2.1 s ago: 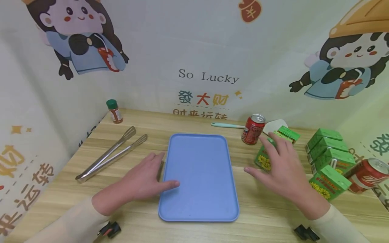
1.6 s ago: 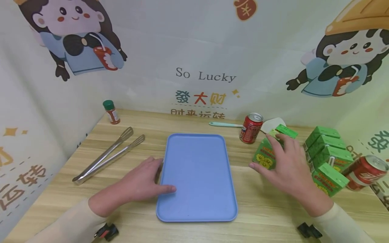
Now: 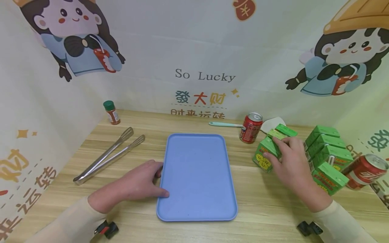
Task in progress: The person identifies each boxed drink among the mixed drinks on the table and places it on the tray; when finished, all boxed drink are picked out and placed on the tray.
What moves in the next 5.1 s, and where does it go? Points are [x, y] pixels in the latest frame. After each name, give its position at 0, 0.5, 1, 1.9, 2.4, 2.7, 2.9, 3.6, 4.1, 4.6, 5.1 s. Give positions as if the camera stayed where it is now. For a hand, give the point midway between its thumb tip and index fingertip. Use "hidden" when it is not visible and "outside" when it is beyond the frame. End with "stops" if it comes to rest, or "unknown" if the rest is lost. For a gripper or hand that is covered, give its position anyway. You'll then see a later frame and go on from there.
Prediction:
green chrysanthemum tea carton: [266, 154] [266, 154] [265, 154] [265, 155] [259, 155] [250, 148] [241, 142] [210, 136] [196, 133] [185, 135] [179, 134]
right hand: [259, 144] [259, 144] [259, 144] [258, 146] [250, 147] [242, 140] [233, 137] [205, 131] [192, 129] [180, 129] [175, 128]

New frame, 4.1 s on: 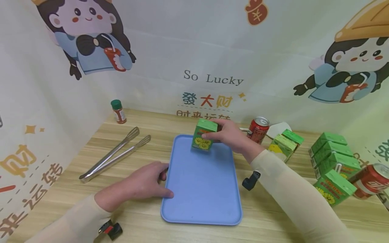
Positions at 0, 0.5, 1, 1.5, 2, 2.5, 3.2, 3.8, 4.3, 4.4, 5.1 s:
green chrysanthemum tea carton: [204, 135] [193, 136] [187, 136] stops
left hand: [167, 183] [170, 179] [168, 175] stops
right hand: [198, 130] [186, 130] [181, 129] [179, 129] [179, 128] [179, 129] [180, 127] [197, 125] [221, 132] [225, 133] [253, 137]

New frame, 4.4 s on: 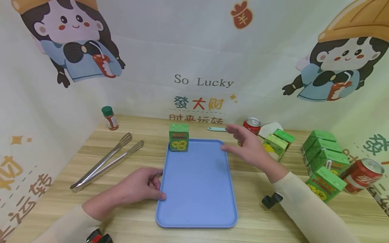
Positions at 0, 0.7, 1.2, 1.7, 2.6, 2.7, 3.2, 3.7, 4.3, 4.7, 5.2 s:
yellow-green and white drink carton: [274, 146] [274, 146] [274, 146] [267, 152] [270, 152] [269, 151] [267, 153] [254, 152] [218, 148] [197, 151] [184, 151]
right hand: [217, 135] [245, 138] [255, 140] [259, 142] [255, 140] [254, 139] [252, 140] [240, 139] [205, 138] [184, 142] [170, 142]

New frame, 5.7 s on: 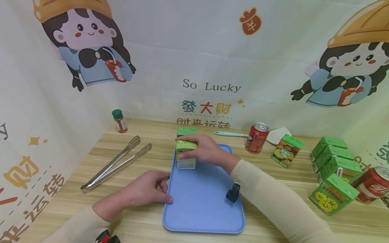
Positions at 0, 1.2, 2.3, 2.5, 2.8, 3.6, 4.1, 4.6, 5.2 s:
right hand: [174, 146] [177, 143] [219, 140] [228, 140] [239, 140] [261, 135] [267, 137] [272, 136] [275, 135]

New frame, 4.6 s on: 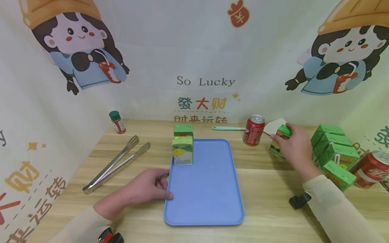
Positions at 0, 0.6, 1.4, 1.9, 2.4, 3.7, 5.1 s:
green and brown drink carton: [280, 140] [282, 140] [280, 141] [278, 142] [268, 143] [226, 157] [187, 165]
left hand: [169, 178] [169, 178] [169, 177] [170, 178] [170, 178] [168, 182] [168, 187]
right hand: [269, 128] [272, 127] [268, 128] [266, 128] [255, 129] [213, 144] [174, 155]

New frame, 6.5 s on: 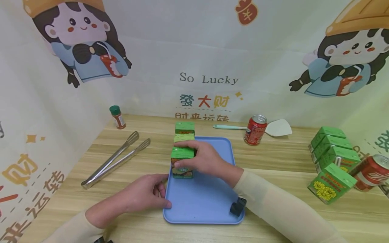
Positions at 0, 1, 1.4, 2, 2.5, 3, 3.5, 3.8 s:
right hand: [170, 152] [198, 151] [219, 150] [250, 151] [271, 154] [290, 158] [305, 164] [310, 162]

